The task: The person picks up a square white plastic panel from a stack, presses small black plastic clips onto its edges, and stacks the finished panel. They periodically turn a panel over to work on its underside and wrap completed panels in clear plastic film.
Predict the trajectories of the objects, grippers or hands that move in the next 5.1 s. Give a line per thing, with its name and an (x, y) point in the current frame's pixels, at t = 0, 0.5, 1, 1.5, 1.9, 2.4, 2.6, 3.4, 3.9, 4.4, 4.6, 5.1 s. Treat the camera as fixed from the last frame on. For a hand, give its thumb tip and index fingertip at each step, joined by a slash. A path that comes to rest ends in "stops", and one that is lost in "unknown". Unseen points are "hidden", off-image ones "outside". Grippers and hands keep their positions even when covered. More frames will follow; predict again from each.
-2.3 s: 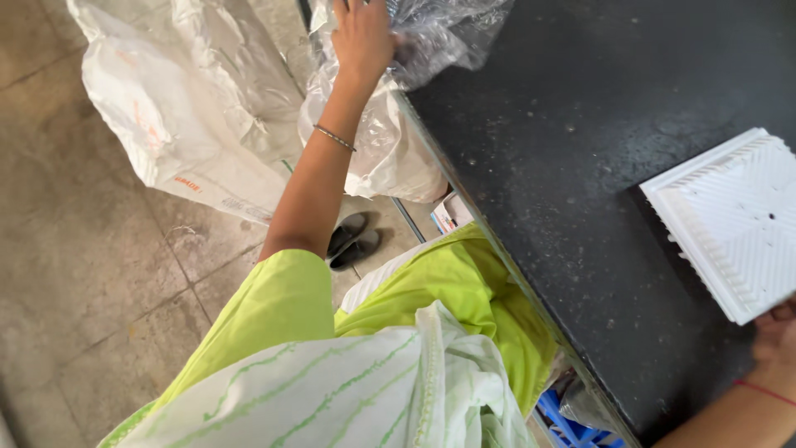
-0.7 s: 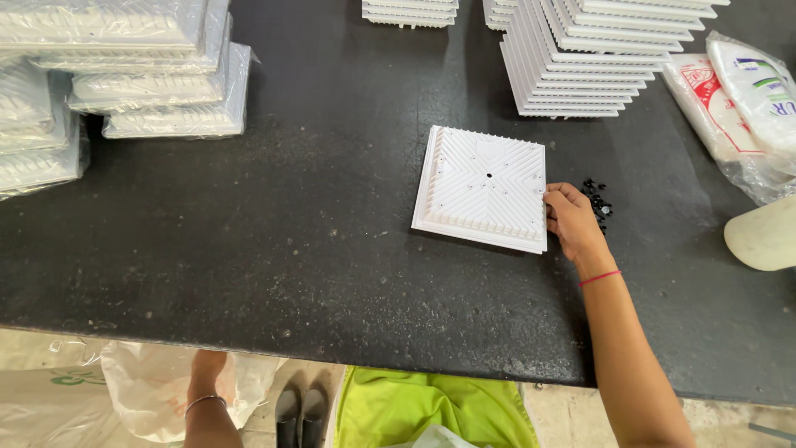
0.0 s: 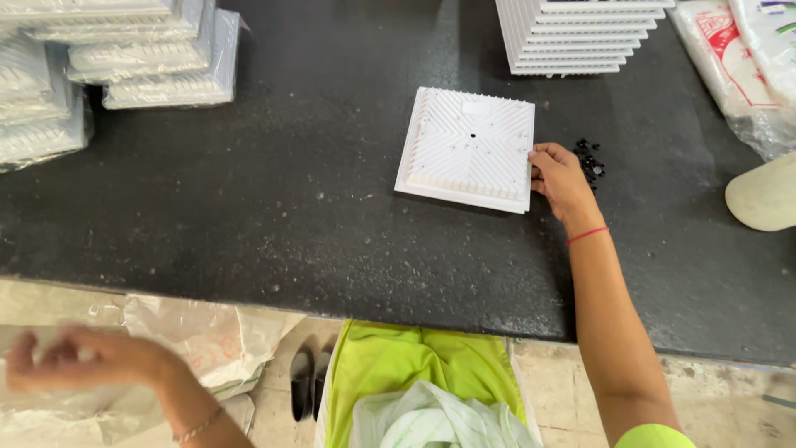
square white ribbed panel: (469, 146) (467, 143) (470, 146) (466, 150) (457, 162) (451, 164) (452, 164) (462, 164) stops
left hand: (81, 334)/(35, 335) (391, 99)/(385, 83) (412, 128)/(409, 124) (408, 138)/(405, 133) (395, 156)/(386, 148) (388, 147)/(388, 129) (390, 144)/(394, 125) (400, 142)/(402, 124) stops
right hand: (533, 154)/(526, 153) (536, 155)/(526, 149) (533, 162)/(525, 153) (529, 163)/(523, 153) (521, 163)/(512, 152) (591, 145)/(590, 134) (629, 149)/(630, 143) (577, 156)/(584, 152) (539, 162)/(543, 156) (552, 161)/(558, 157) stops

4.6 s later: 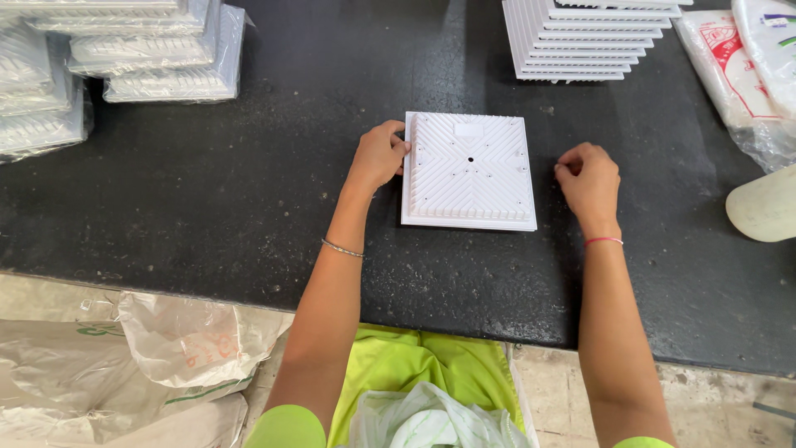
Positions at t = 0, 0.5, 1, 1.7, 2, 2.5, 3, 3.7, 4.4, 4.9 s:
left hand: (408, 143)/(406, 129) (408, 144)/(405, 130) (409, 144)/(404, 132) (407, 138)/(399, 126) (401, 134)/(393, 123) (397, 131)/(389, 119) (399, 132)/(391, 121) (399, 132)/(391, 122) (393, 130)/(384, 119) (395, 131)/(391, 127)
right hand: (560, 167)/(566, 162) (557, 170)/(560, 163) (557, 171)/(561, 163) (560, 170)/(567, 164) (564, 157)/(568, 146) (480, 160)/(474, 148) (480, 163)/(473, 150) (481, 149)/(480, 110) (485, 162)/(469, 109) (486, 148)/(489, 91)

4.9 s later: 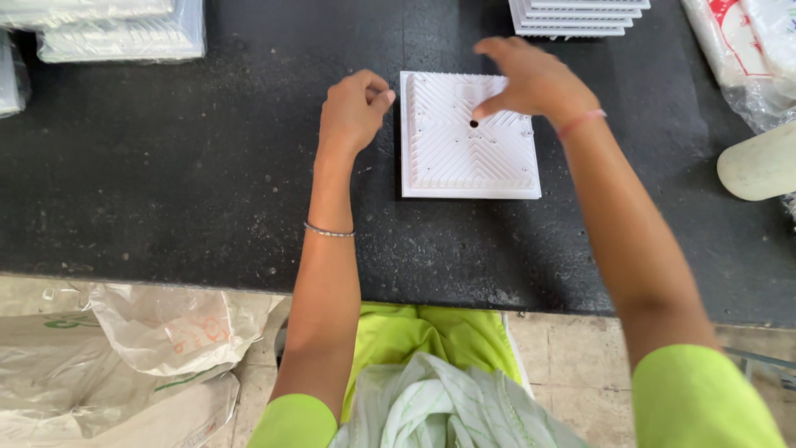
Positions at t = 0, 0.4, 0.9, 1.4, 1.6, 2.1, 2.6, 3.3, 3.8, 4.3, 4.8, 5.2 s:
square white ribbed panel: (470, 133) (478, 130) (488, 125) (540, 55) (508, 75) (492, 86) (492, 91) (442, 52) (437, 40) (438, 44) stops
small black plastic clip: (474, 123) (485, 122) (495, 114) (515, 60) hidden hidden hidden hidden hidden hidden hidden hidden
left hand: (390, 93)/(384, 90) (408, 105)/(411, 96) (436, 109)/(416, 81) (394, 49)/(402, 15) (373, 44)/(407, 22) (372, 30)/(431, 44) (412, 52)/(433, 55) (374, 41)/(377, 28) (361, 35)/(369, 25) (339, 33)/(370, 12) stops
right hand: (487, 111)/(489, 48) (549, 126)/(539, 136) (552, 130)/(545, 137) (572, 90)/(599, 64) (586, 88)/(596, 70) (582, 96)/(584, 86) (574, 102)/(569, 103) (540, 95)/(525, 86) (509, 115)/(503, 82) stops

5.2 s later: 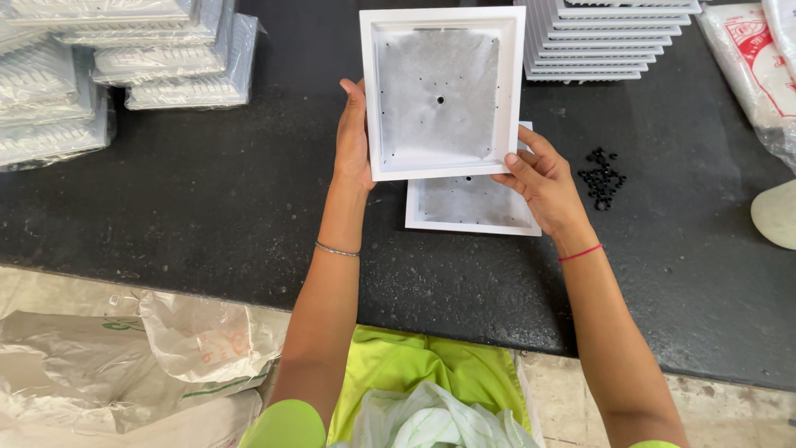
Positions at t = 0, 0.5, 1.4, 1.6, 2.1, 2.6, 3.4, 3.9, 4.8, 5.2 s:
square white ribbed panel: (442, 95) (440, 99) (444, 95) (445, 96) (442, 93) (431, 98) (437, 98) (435, 107) (440, 57) (441, 44)
left hand: (347, 85)/(386, 69) (337, 86)/(391, 76) (335, 91)/(387, 77) (337, 92)/(389, 79) (339, 86)/(393, 77) (336, 90)/(387, 84) (352, 89)/(398, 81) (359, 94)/(399, 82) (318, 93)/(350, 85) (321, 91)/(363, 83)
right hand: (511, 155)/(507, 127) (512, 156)/(506, 128) (513, 155)/(508, 128) (514, 157)/(508, 129) (513, 154)/(507, 125) (521, 154)/(503, 134) (514, 159)/(508, 129) (458, 182)/(454, 156) (458, 91)/(448, 83) (448, 81)/(444, 74)

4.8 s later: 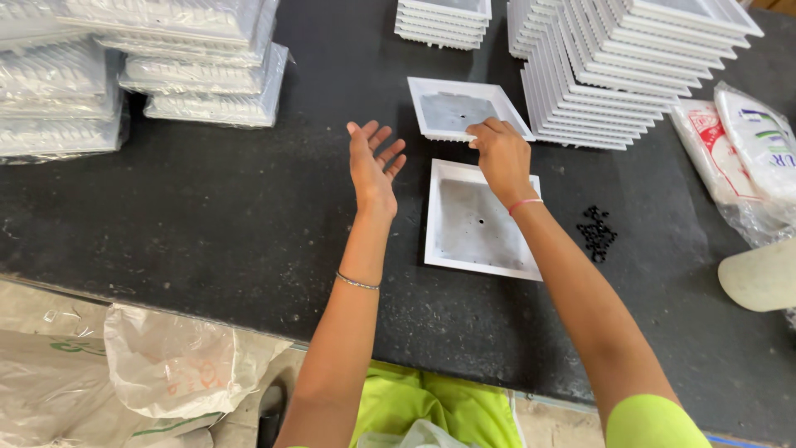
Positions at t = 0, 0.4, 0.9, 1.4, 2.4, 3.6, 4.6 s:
square white ribbed panel: (483, 220) (483, 220) (483, 220) (483, 220) (483, 220) (504, 222) (500, 212)
left hand: (350, 127)/(375, 122) (355, 126)/(391, 123) (393, 133)/(402, 134) (418, 173)/(420, 174) (406, 194)/(421, 180) (424, 211)/(439, 204) (433, 197)/(434, 185)
right hand: (477, 142)/(469, 134) (464, 131)/(461, 124) (493, 145)/(500, 138) (556, 212)/(551, 212) (561, 224)/(556, 207) (545, 229)/(534, 216) (541, 217)/(531, 219)

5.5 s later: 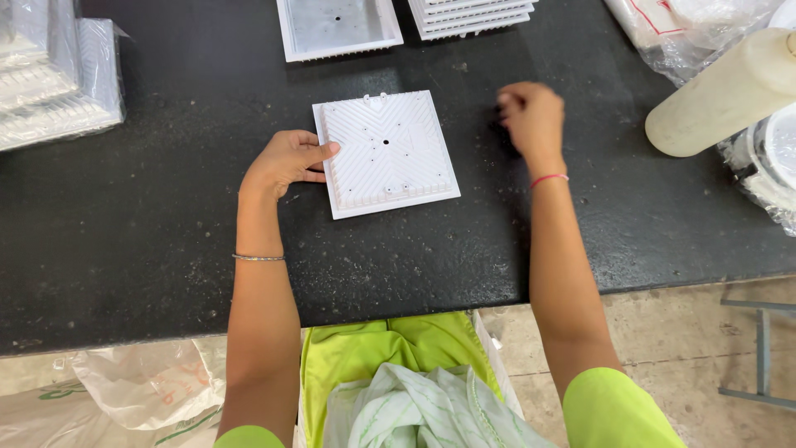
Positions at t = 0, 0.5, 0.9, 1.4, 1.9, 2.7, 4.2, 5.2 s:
square white ribbed panel: (386, 152) (385, 147) (390, 146) (394, 152) (394, 152) (395, 151) (397, 151) (407, 125)
left hand: (337, 145)/(330, 146) (340, 135)/(334, 129) (346, 135)/(335, 129) (348, 138)/(338, 129) (351, 138)/(338, 125) (354, 137)/(337, 125) (355, 138)/(343, 130) (366, 128)/(350, 74)
right hand: (503, 100)/(500, 96) (514, 100)/(520, 97) (510, 99)/(522, 96) (514, 99)/(521, 92) (411, 136)/(408, 121) (402, 148)/(396, 135) (406, 146)/(388, 89) (444, 55)/(438, 33)

